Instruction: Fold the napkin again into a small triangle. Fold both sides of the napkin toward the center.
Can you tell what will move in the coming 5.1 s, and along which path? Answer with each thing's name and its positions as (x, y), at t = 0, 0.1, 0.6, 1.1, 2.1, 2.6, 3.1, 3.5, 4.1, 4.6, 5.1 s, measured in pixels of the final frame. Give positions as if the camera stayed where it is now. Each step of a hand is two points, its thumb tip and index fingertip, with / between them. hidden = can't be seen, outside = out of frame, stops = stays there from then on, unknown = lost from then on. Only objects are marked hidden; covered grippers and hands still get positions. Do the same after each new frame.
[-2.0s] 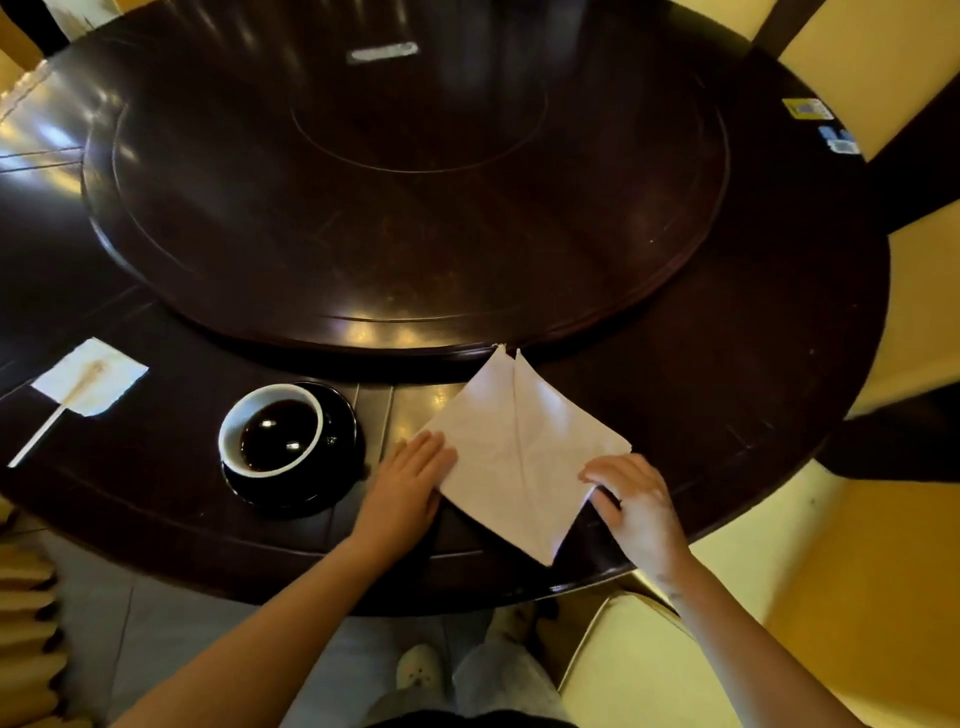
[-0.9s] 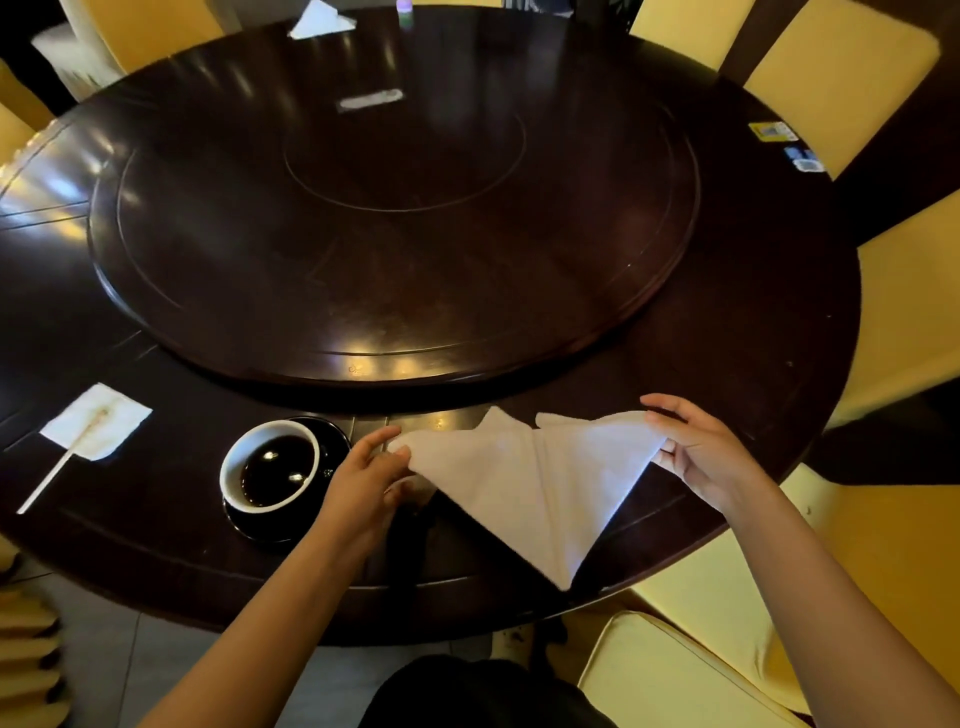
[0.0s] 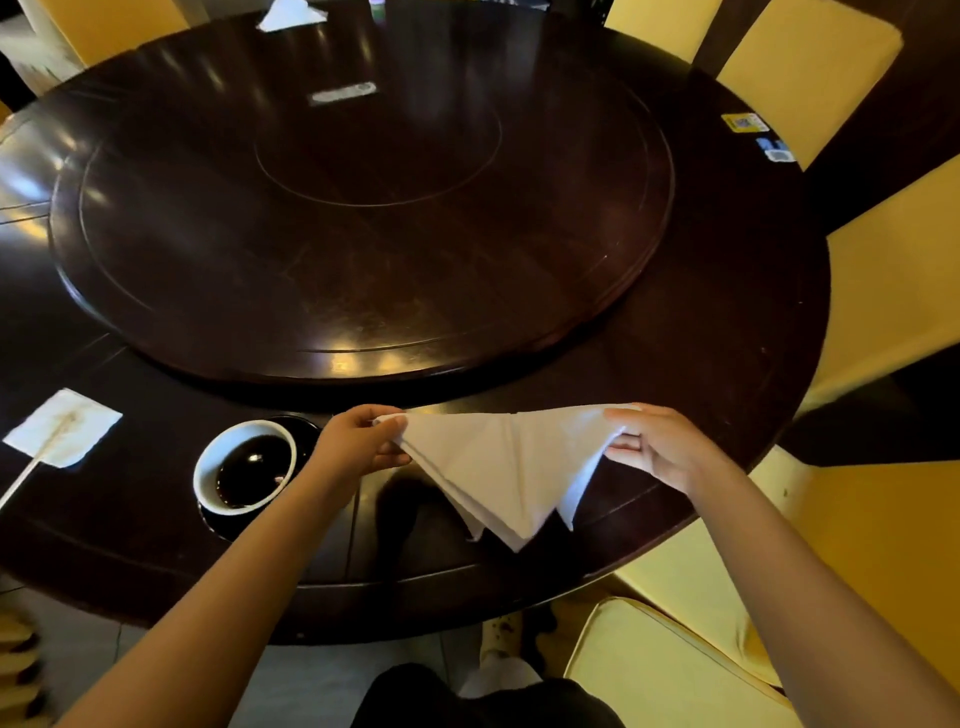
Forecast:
white cloth napkin: (513, 465) (502, 460) (504, 455) (503, 447) (502, 458) (498, 455) (501, 460) (492, 463) (509, 453) (484, 466) (490, 466)
left hand: (401, 422)/(406, 419) (407, 428)/(407, 419) (472, 508)/(456, 492) (497, 491)/(500, 489) (493, 505)/(479, 490) (521, 566)/(518, 524) (505, 593)/(509, 523) (515, 575)/(510, 525) (515, 576)/(509, 526) (512, 573)/(511, 527) (516, 577)/(512, 538)
right hand: (601, 417)/(595, 416) (585, 420)/(585, 421) (549, 494)/(554, 507) (523, 506)/(518, 515) (569, 483)/(566, 475) (514, 468)/(509, 436) (578, 431)/(581, 395) (509, 438)/(499, 401) (411, 460)/(387, 431) (379, 437)/(379, 443) (395, 435)/(408, 430)

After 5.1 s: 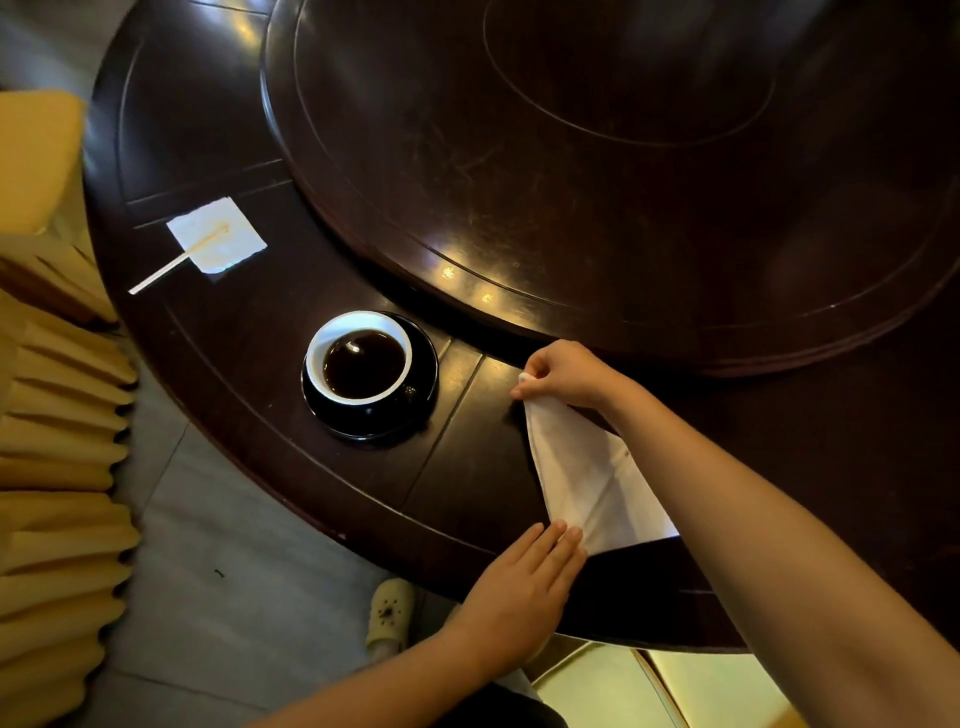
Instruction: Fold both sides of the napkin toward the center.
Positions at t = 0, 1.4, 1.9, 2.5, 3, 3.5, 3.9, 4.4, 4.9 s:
white cloth napkin: (591, 477) (610, 473) (633, 468) (572, 490) (568, 496) (560, 494) (558, 495) stops
left hand: (566, 599)/(577, 556) (603, 529)/(588, 487) (612, 514)/(601, 459) (529, 493)/(526, 484) (545, 527)/(505, 435) (480, 494)/(486, 490) (483, 520)/(477, 492) (475, 525)/(452, 517) (464, 506)/(443, 497)
right hand: (509, 395)/(524, 396) (615, 466)/(613, 467) (633, 442)/(616, 440) (587, 460)/(575, 452) (576, 450)/(571, 448) (603, 492)/(603, 469) (621, 522)/(619, 508) (625, 538)/(623, 520) (633, 554)/(636, 537)

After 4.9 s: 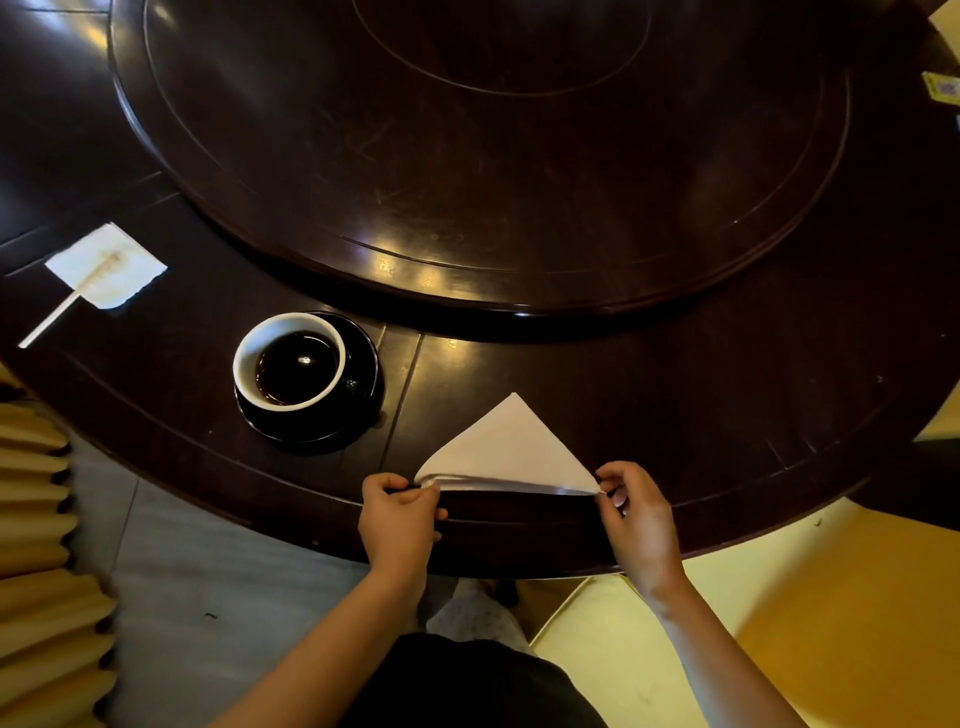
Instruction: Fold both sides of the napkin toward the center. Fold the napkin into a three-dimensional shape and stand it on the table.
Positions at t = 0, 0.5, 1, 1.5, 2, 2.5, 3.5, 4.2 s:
white cloth napkin: (510, 453) (510, 455) (517, 457) (534, 457) (513, 450) (513, 450) (533, 415) (441, 424)
left hand: (431, 485)/(407, 481) (430, 479)/(422, 467) (426, 483)/(432, 473) (525, 449)/(516, 400) (497, 457)/(485, 414) (459, 450)/(458, 409) (531, 355)/(536, 371) (409, 481)/(401, 492)
right hand: (598, 490)/(598, 474) (578, 495)/(586, 478) (605, 502)/(604, 496) (603, 491)/(602, 491) (509, 438)/(515, 393) (579, 458)/(590, 417) (575, 420)/(568, 448) (456, 384)/(451, 384)

